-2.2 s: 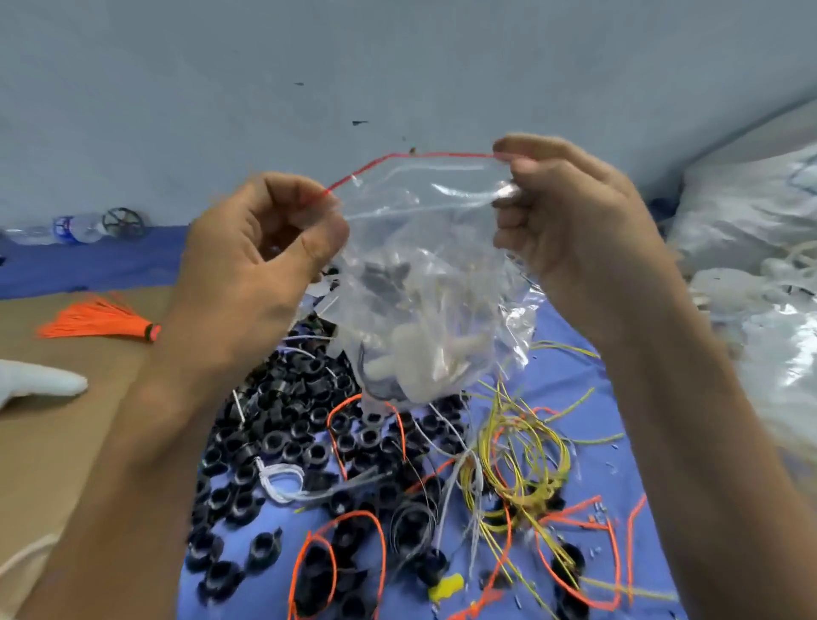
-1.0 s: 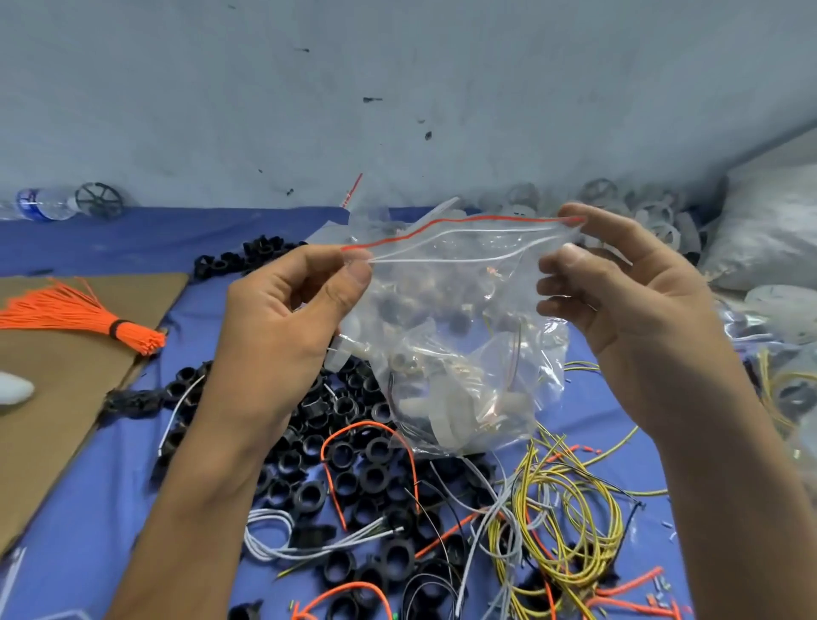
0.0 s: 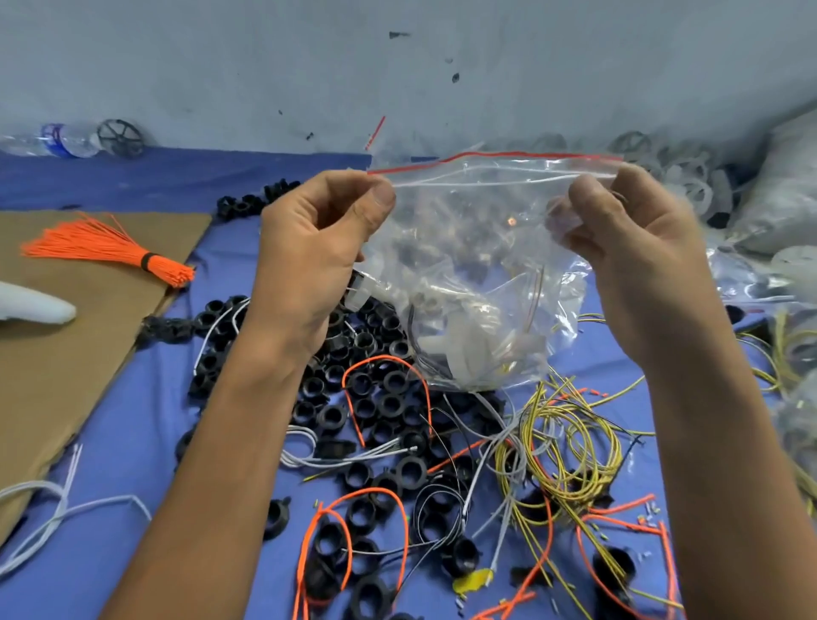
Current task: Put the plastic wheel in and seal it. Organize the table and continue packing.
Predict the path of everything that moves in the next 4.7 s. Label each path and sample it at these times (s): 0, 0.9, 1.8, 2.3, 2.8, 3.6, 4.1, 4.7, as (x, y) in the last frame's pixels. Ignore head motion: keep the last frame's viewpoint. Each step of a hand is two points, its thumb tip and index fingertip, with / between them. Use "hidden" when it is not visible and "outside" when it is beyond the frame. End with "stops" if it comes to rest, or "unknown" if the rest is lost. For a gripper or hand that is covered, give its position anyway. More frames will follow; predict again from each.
clear zip bag with red seal containing white plastic wheels and cables: (483, 274) (469, 272) (471, 271) (471, 271) (464, 274) (468, 277) (472, 279) (478, 280)
left hand: (389, 187)/(386, 186) (393, 179)/(394, 179) (400, 186)/(394, 180) (405, 181)/(398, 181) (415, 202)/(414, 195) (434, 195)/(432, 197) (451, 213)/(451, 204) (458, 200)/(472, 225)
right hand: (576, 185)/(571, 187) (592, 172)/(573, 187) (590, 170)/(570, 181) (586, 180)/(564, 187) (554, 185)/(531, 197) (534, 205)/(521, 203) (520, 211)/(502, 204) (521, 216)/(505, 209)

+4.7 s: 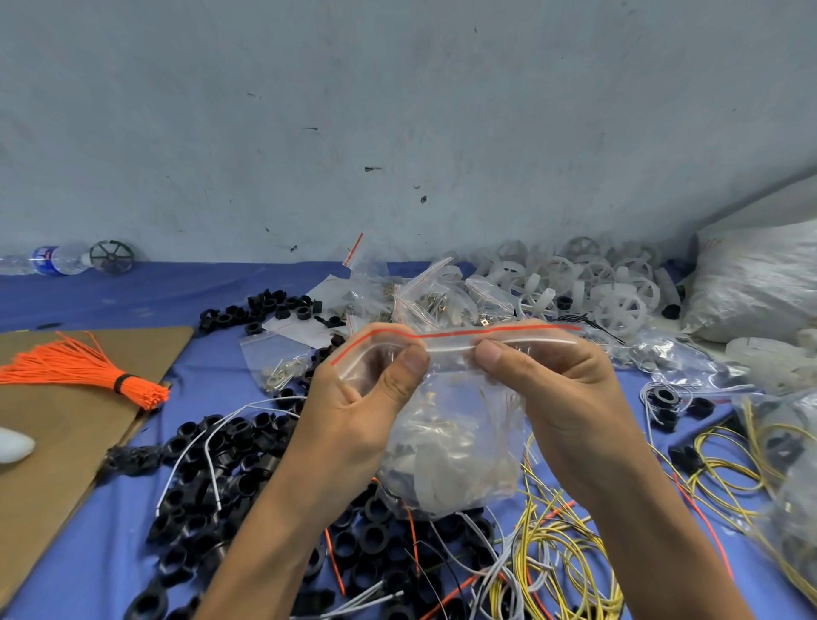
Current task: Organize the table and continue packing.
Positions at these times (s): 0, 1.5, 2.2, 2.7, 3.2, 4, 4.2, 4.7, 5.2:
clear zip bag with red seal containing white plastic wheels and cables: (451, 419) (451, 424) (445, 423) (441, 420) (431, 414) (425, 413) (398, 429) (420, 438) (420, 431)
left hand: (426, 344)/(441, 366) (452, 362)/(445, 346) (427, 350)/(420, 346) (416, 343)/(422, 332) (383, 332)/(401, 330) (364, 326)/(378, 329) (344, 326)/(354, 316) (400, 363)/(419, 352) (413, 372)/(392, 303)
right hand: (485, 356)/(469, 349) (462, 356)/(443, 348) (474, 352)/(464, 346) (506, 336)/(484, 331) (517, 330)/(498, 330) (501, 330)/(477, 333) (419, 378)/(393, 368) (434, 364)/(409, 368) (465, 349)/(449, 355)

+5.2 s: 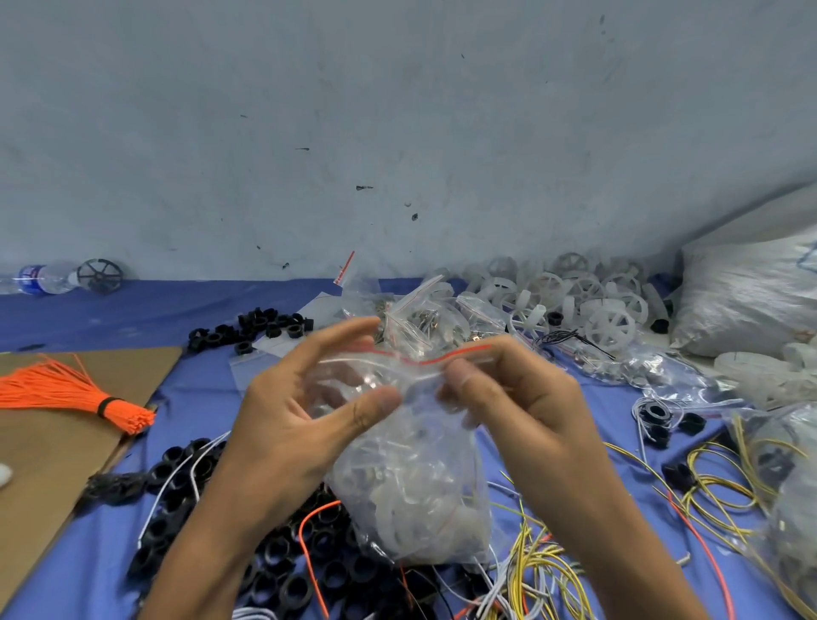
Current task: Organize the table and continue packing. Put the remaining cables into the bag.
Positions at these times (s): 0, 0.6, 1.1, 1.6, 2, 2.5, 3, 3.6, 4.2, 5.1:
clear zip bag with red seal containing white plastic wheels and cables: (408, 458) (418, 446) (415, 466) (416, 458) (480, 477) (454, 487) (444, 452) (469, 420) (413, 385) (423, 324)
left hand: (401, 398)/(380, 326) (366, 370)/(366, 363) (425, 391)/(422, 379) (404, 381)/(396, 387) (503, 406)/(438, 454) (465, 395)/(447, 414) (393, 379)/(376, 377) (468, 496)/(465, 444) (348, 344)/(398, 377) (404, 426)/(394, 346)
right hand: (454, 373)/(438, 379) (501, 353)/(488, 354) (444, 381)/(425, 375) (480, 364)/(462, 364) (529, 368)/(501, 378) (498, 390)/(469, 385) (528, 337)/(514, 351) (550, 321)/(539, 328) (450, 397)/(432, 405) (474, 388)/(449, 366)

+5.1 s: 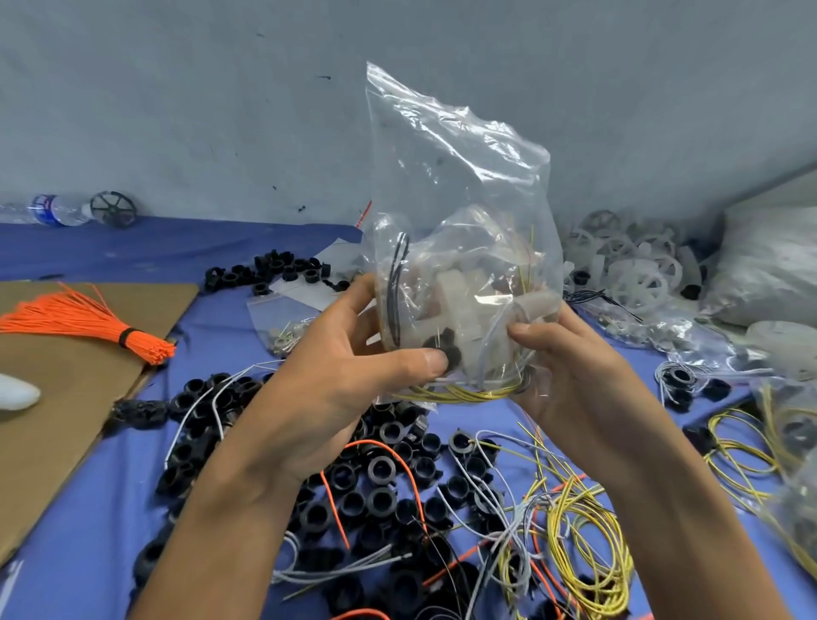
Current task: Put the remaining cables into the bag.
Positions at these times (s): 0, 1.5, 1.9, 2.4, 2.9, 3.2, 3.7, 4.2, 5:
clear zip bag with red seal containing white plastic wheels and cables: (462, 262) (580, 289) (514, 305) (452, 396) (439, 399) (447, 420) (452, 420) (481, 403) (473, 426)
left hand: (438, 365)/(430, 283) (505, 356)/(507, 315) (427, 318)/(424, 297) (396, 276)/(404, 285) (408, 299)/(406, 285) (467, 343)/(465, 333) (438, 342)/(439, 342) (375, 312)/(379, 307) (461, 341)/(465, 320)
right hand: (513, 332)/(484, 310) (550, 292)/(489, 289) (537, 305)/(491, 293) (493, 334)/(473, 326) (523, 334)/(508, 330) (469, 348)/(469, 346) (495, 337)/(495, 342) (554, 316)/(555, 321) (517, 338)/(513, 338)

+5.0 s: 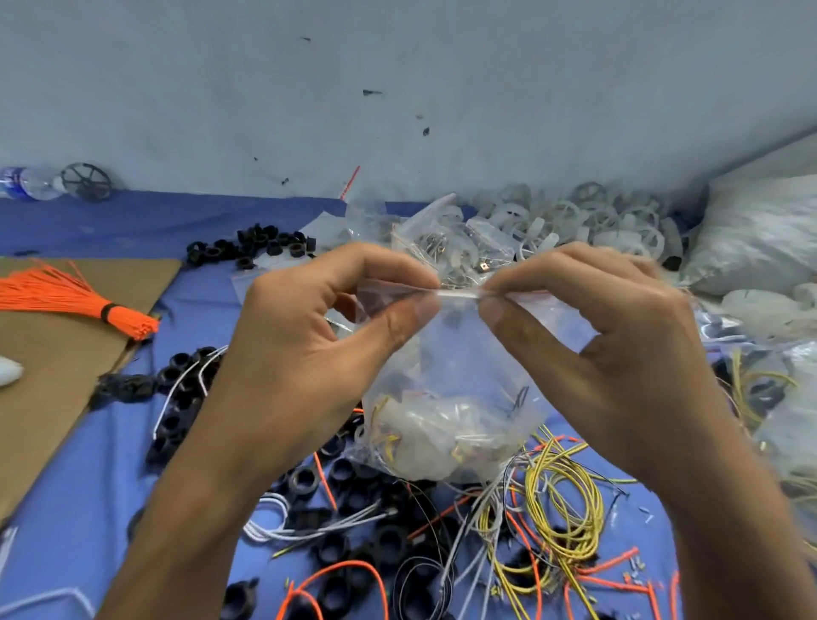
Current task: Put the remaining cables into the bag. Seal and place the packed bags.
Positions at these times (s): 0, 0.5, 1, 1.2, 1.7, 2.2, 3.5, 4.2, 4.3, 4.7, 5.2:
clear zip bag with red seal containing white plastic wheels and cables: (447, 386) (443, 378) (439, 368) (440, 364) (438, 359) (426, 386) (423, 385) (414, 387) (407, 394) (426, 386) (429, 390)
left hand: (435, 305)/(438, 284) (411, 292)/(411, 278) (382, 279)/(378, 268) (380, 276)/(377, 268) (369, 265)/(362, 260) (428, 299)/(430, 287) (431, 307)/(427, 305) (420, 322)/(415, 315) (415, 329)/(409, 311) (429, 314)/(427, 322) (437, 324)/(433, 324)
right hand: (490, 302)/(487, 303) (514, 294)/(508, 288) (538, 284)/(537, 277) (545, 276)/(550, 271) (560, 270)/(558, 268) (479, 296)/(479, 293) (463, 305)/(457, 301) (429, 314)/(422, 317) (418, 320)/(410, 323) (434, 307)/(429, 315) (435, 309)/(424, 314)

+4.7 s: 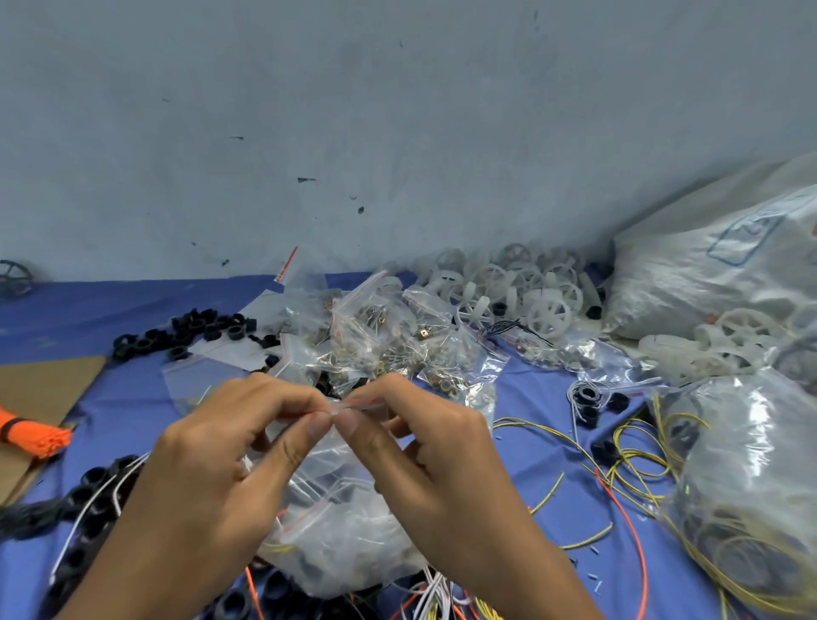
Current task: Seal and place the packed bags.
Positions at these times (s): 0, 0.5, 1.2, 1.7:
right hand: (340, 415)/(338, 422) (346, 413)/(337, 419) (349, 416)/(345, 408) (359, 409)/(352, 407)

